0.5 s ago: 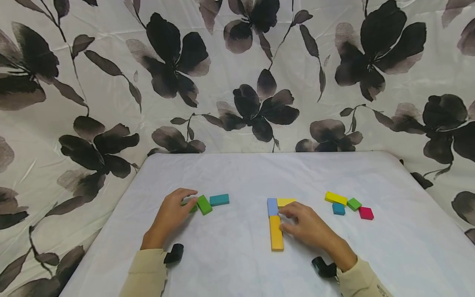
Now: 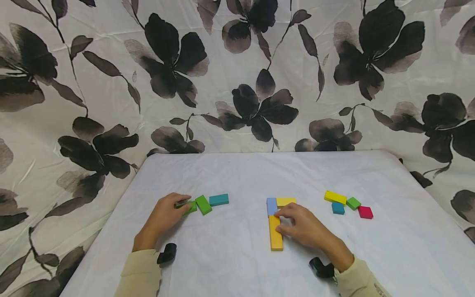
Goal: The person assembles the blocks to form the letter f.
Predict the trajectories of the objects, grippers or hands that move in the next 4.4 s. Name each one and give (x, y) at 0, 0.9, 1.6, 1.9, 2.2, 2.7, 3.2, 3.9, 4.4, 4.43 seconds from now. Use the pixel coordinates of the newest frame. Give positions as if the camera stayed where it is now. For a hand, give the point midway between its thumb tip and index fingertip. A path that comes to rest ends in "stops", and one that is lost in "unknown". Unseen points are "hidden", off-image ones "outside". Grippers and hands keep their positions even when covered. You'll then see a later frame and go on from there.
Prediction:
green rectangular block: (187, 208) (187, 207) (189, 199) (197, 195) (209, 191) (223, 190) (230, 190) (242, 194) (251, 200) (251, 200)
left hand: (185, 200) (185, 204) (188, 196) (195, 192) (206, 189) (220, 188) (227, 188) (239, 192) (248, 200) (249, 200)

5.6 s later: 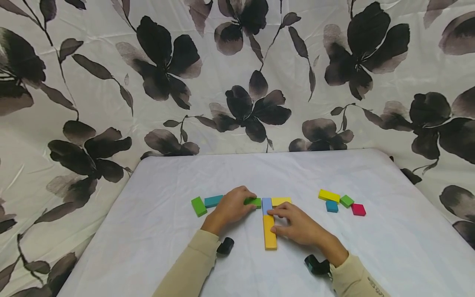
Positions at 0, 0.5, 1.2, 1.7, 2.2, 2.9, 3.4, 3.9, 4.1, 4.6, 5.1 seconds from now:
green rectangular block: (199, 206) (199, 206) (199, 206) (199, 206) (199, 206) (199, 206) (200, 207) (200, 204) (199, 203) (197, 199) (206, 190)
left hand: (250, 202) (251, 202) (240, 198) (221, 192) (202, 195) (189, 202) (191, 205) (191, 203) (191, 201) (189, 194) (199, 184)

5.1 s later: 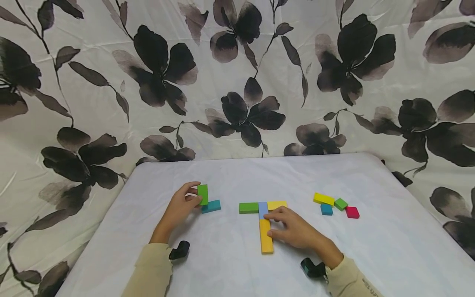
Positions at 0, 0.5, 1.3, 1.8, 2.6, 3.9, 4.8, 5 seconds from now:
green rectangular block: (203, 195) (221, 191) (238, 188) (244, 187) (257, 190) (261, 193) stops
left hand: (195, 189) (215, 184) (231, 184) (237, 183) (250, 185) (254, 189) stops

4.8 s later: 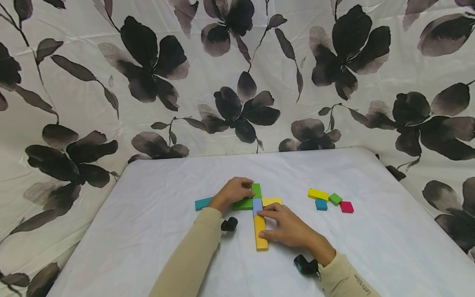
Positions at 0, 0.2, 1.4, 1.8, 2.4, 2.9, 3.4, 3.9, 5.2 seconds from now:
teal rectangular block: (203, 204) (203, 204) (203, 204) (203, 204) (203, 204) (206, 203) (208, 205) (210, 203) (228, 193)
left hand: (247, 187) (247, 187) (221, 189) (206, 187) (198, 195) (200, 200) (204, 202) (207, 200) (226, 188)

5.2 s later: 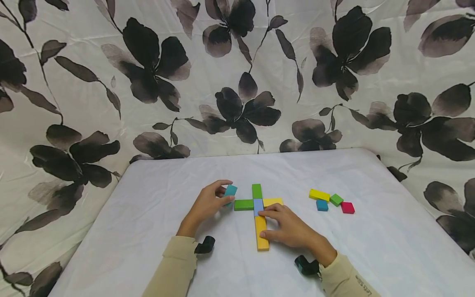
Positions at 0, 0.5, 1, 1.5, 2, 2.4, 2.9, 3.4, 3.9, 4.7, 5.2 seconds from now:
teal rectangular block: (229, 193) (237, 192) (242, 186) (245, 182) (249, 175) (252, 175) (252, 175) (254, 176) stops
left hand: (227, 188) (232, 185) (236, 177) (238, 175) (241, 169) (243, 169) (244, 169) (246, 171) (246, 173) (246, 174) (239, 188)

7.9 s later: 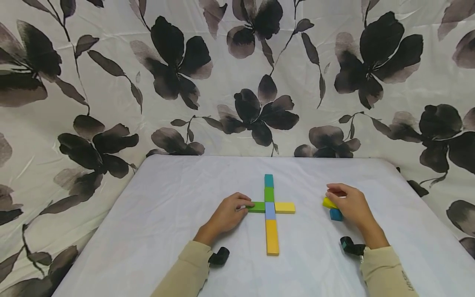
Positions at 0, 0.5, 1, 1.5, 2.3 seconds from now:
right hand: (319, 188) (321, 192) (321, 197) (318, 198) (316, 198)

